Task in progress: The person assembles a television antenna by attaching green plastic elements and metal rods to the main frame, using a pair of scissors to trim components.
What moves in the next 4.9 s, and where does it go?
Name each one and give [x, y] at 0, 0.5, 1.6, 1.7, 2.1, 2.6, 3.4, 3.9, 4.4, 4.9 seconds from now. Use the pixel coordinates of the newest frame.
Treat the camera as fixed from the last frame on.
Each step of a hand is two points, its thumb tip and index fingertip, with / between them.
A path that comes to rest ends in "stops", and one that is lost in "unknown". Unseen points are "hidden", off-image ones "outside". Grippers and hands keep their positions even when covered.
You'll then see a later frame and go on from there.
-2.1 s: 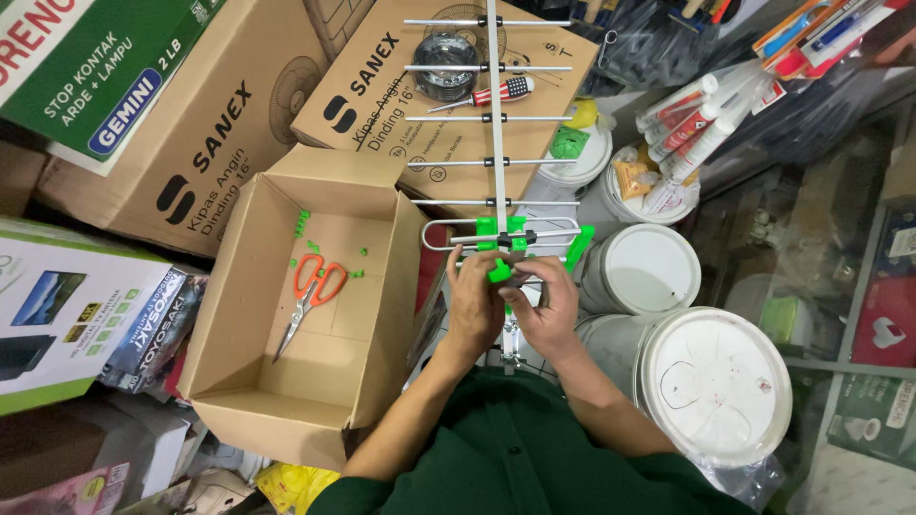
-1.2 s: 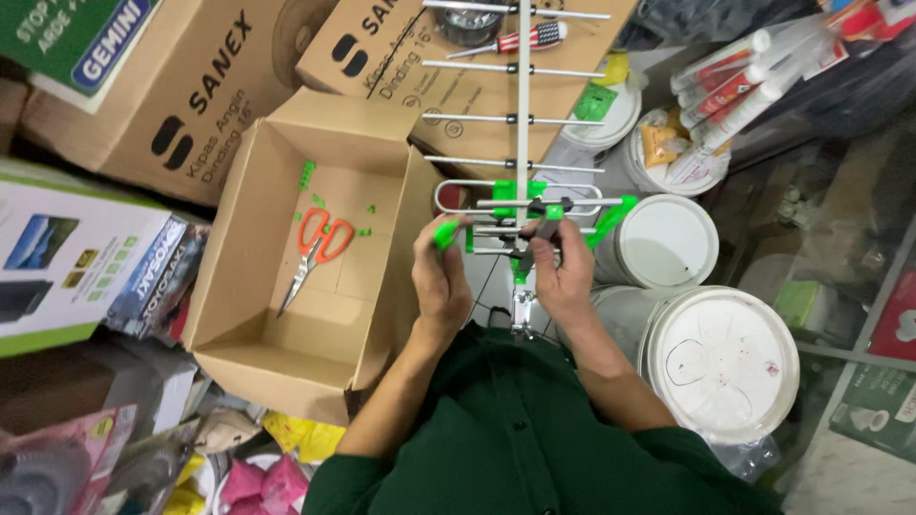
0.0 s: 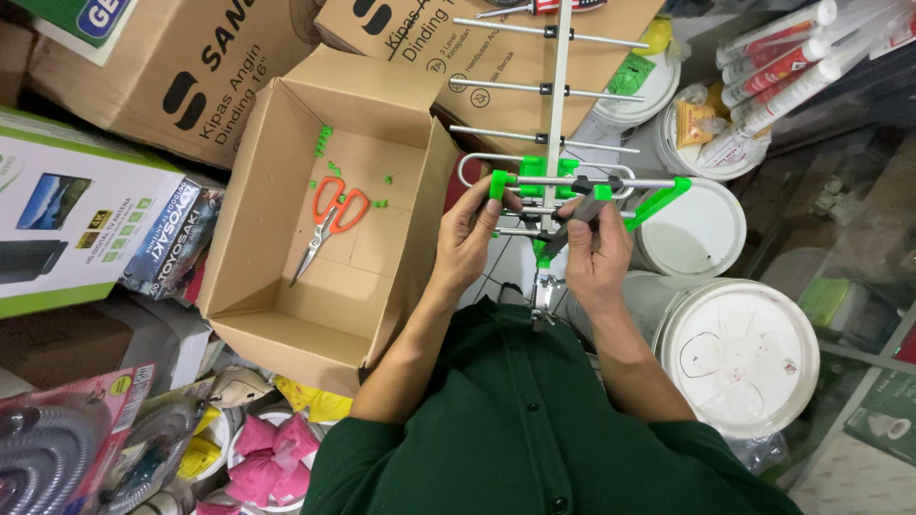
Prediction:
left hand: [498, 202]/[508, 176] [499, 202]/[508, 175] [498, 202]/[507, 177] [497, 202]/[506, 176] [497, 203]/[505, 177] [494, 195]/[510, 177] [499, 199]/[510, 181] [505, 197]/[518, 186] [510, 195]/[515, 182] [517, 178]/[519, 190]

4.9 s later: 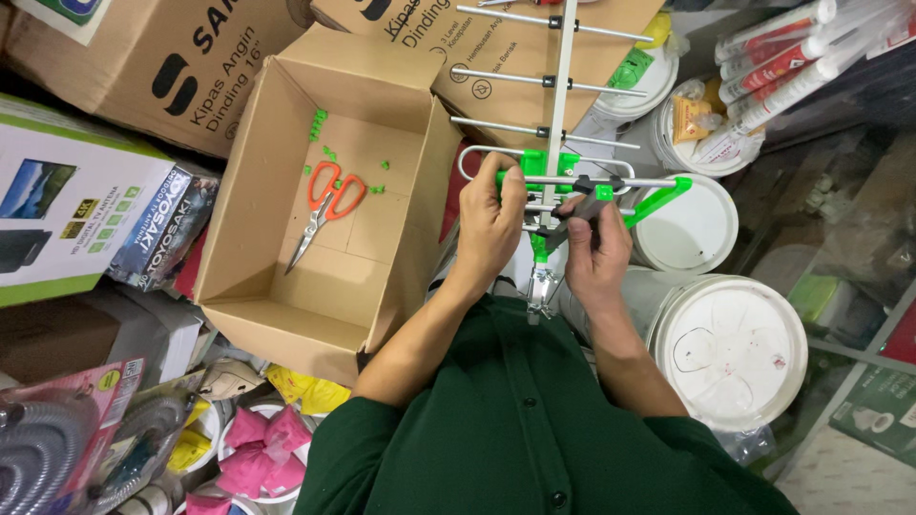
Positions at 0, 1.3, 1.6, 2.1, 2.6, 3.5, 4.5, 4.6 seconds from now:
green plastic strip: [501, 180] hidden [512, 183] [503, 188] [499, 191] [494, 195] [507, 197] [507, 200]
left hand: [515, 168]/[518, 181] [515, 175]/[511, 173] [509, 176]/[520, 167] [497, 176]/[519, 177] [512, 181]/[519, 188] [492, 178]/[526, 189] [481, 184]/[511, 198] [480, 203]/[510, 206]
right hand: [574, 214]/[571, 205] [572, 212]/[570, 206] [570, 213]/[567, 208] [571, 212]/[569, 207] [574, 212]/[568, 208] [564, 214]/[562, 210] [619, 213]/[621, 194] [621, 211]/[614, 198]

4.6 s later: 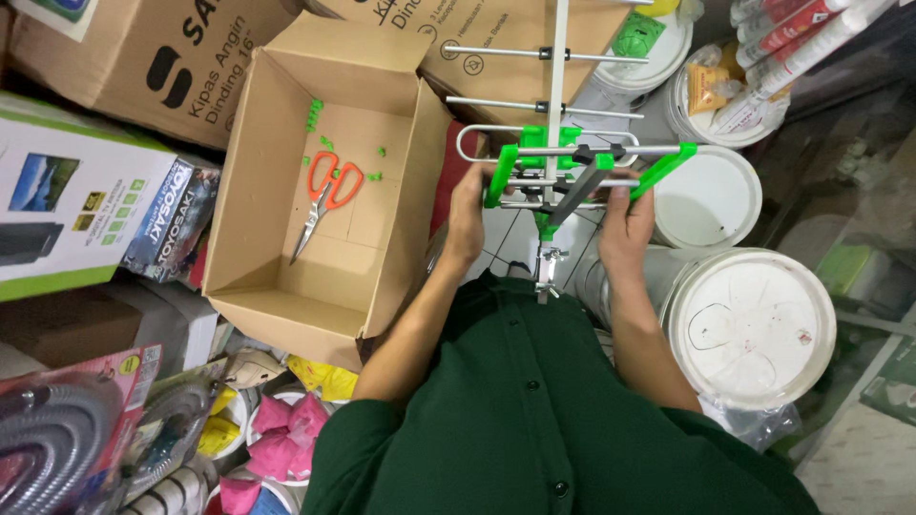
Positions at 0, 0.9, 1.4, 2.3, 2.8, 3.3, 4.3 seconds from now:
green plastic strip: [501, 175] [503, 178] [498, 180] [486, 180] [503, 177] [495, 176] [480, 175]
left hand: [472, 179]/[505, 182] [507, 213]/[508, 196] [506, 213]/[501, 196] [503, 199]/[495, 193] [528, 215]/[502, 169] [524, 203]/[509, 163] [468, 125]/[534, 153]
right hand: [621, 184]/[614, 171] [622, 185]/[613, 181] [620, 186]/[610, 186] [611, 188]/[604, 188] [620, 189]/[613, 183] [602, 190]/[607, 174] [675, 126]/[582, 153]

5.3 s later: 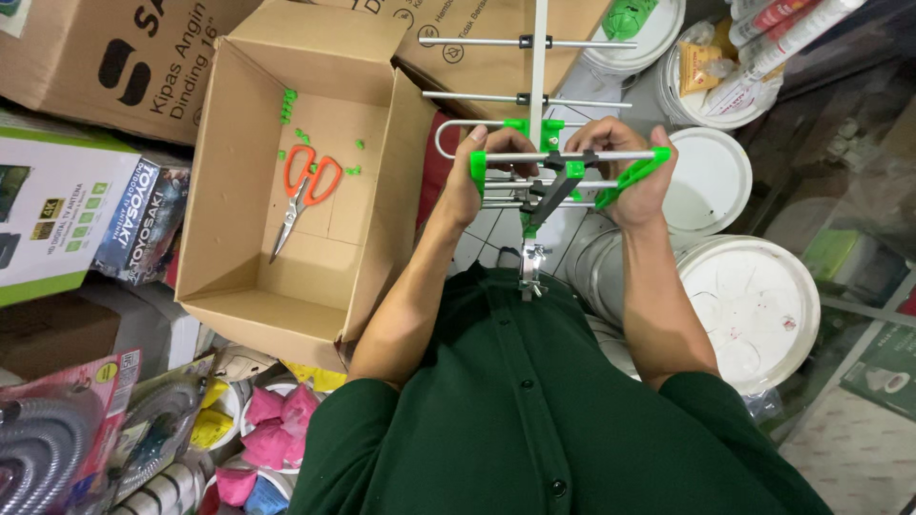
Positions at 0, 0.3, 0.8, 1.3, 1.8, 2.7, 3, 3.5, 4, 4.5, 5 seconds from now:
television antenna: [535, 134] [538, 138] [540, 141] [548, 138] [535, 113] stops
green plastic strip: [478, 172] [483, 182] [485, 186] [505, 162] [475, 121] [460, 166] [465, 169] [466, 161] stops
left hand: [479, 128]/[529, 161] [457, 138]/[507, 164] [500, 228]/[483, 205] [538, 253]/[527, 217] [539, 242]/[530, 193] [534, 228]/[518, 194] [533, 229]/[513, 196] [502, 259]/[495, 223] [342, 291]/[313, 243] [242, 213]/[203, 171] [257, 213]/[222, 171]
right hand: [666, 126]/[589, 157] [709, 173]/[659, 138] [555, 231]/[533, 241] [549, 242]/[531, 234] [557, 221]/[531, 221] [554, 206]/[518, 214] [554, 206]/[518, 216] [548, 239]/[541, 229] [318, 253]/[296, 232] [311, 134]/[295, 122] [331, 172]/[319, 136]

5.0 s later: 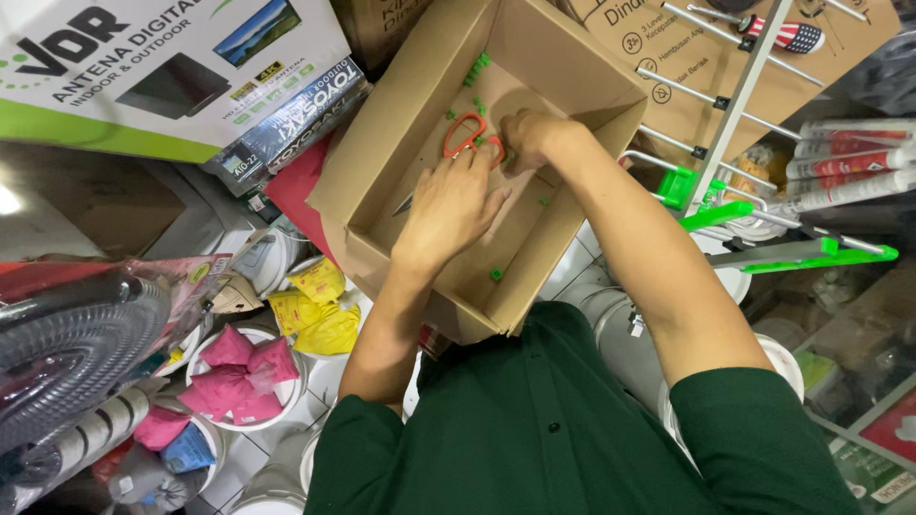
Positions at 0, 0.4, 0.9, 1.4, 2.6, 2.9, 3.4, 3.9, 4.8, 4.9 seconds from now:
television antenna: [697, 193] [697, 193] [697, 193] [697, 193] [697, 193] [697, 193] [706, 193] [673, 199] stops
green plastic strip: [714, 216] [714, 216] [714, 216] [714, 216] [714, 216] [714, 216] [633, 236] [583, 241] [583, 255] [583, 254]
left hand: [503, 195]/[487, 147] [503, 195]/[486, 149] [505, 183]/[485, 129] [607, 267]/[646, 237] [849, 318]/[834, 358] outside [842, 115]/[811, 114] [778, 149]/[746, 146] [772, 149]/[745, 149] [771, 149]/[744, 149]
right hand: [514, 176]/[511, 140] [519, 156]/[508, 151] [519, 117]/[505, 98] [654, 313]/[647, 297] outside outside [911, 180]/[910, 177] [832, 183]/[828, 181] [810, 194]/[818, 184] [806, 193]/[819, 184]

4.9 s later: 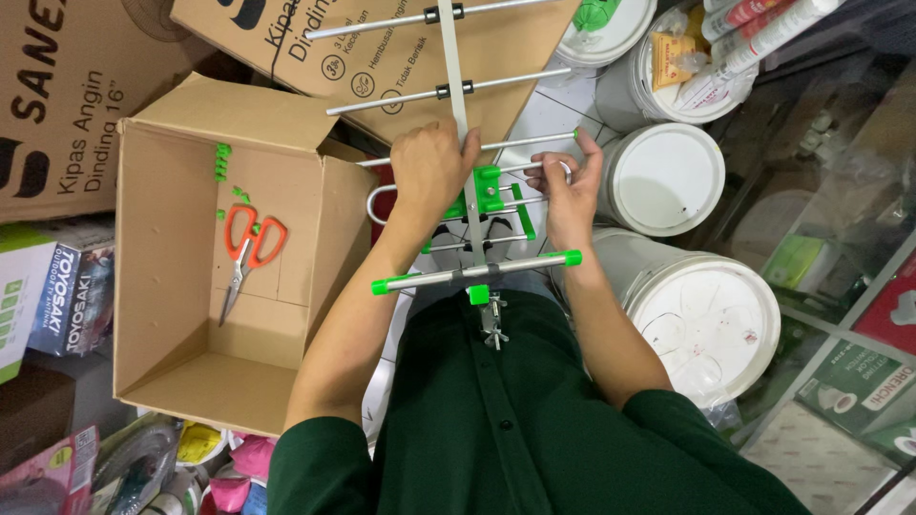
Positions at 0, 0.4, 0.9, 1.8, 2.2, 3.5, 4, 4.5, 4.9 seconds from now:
television antenna: [471, 189] [471, 190] [479, 186] [524, 174] [525, 176] [514, 173] stops
green plastic strip: [382, 286] [383, 286] [399, 270] [498, 255] [500, 254] [486, 255] stops
small green end cap: [577, 133] [572, 134] [581, 133] [605, 113] [609, 119] hidden hidden hidden hidden
small green end cap: hidden hidden hidden hidden hidden [483, 144] [477, 138] [471, 130] [467, 124]
left hand: [476, 135]/[450, 145] [474, 135]/[448, 145] [427, 152]/[437, 152] [460, 210]/[465, 206] [412, 198]/[418, 191] [471, 134]/[481, 133] [515, 123]/[518, 122] [511, 124]/[521, 124] [462, 135]/[464, 127]
right hand: [552, 158]/[574, 135] [549, 157]/[571, 134] [567, 161]/[559, 149] [608, 151]/[578, 157] [606, 156]/[578, 161] [561, 134]/[570, 112] [516, 148]/[524, 127] [522, 123]/[522, 116] [511, 121]/[518, 93]

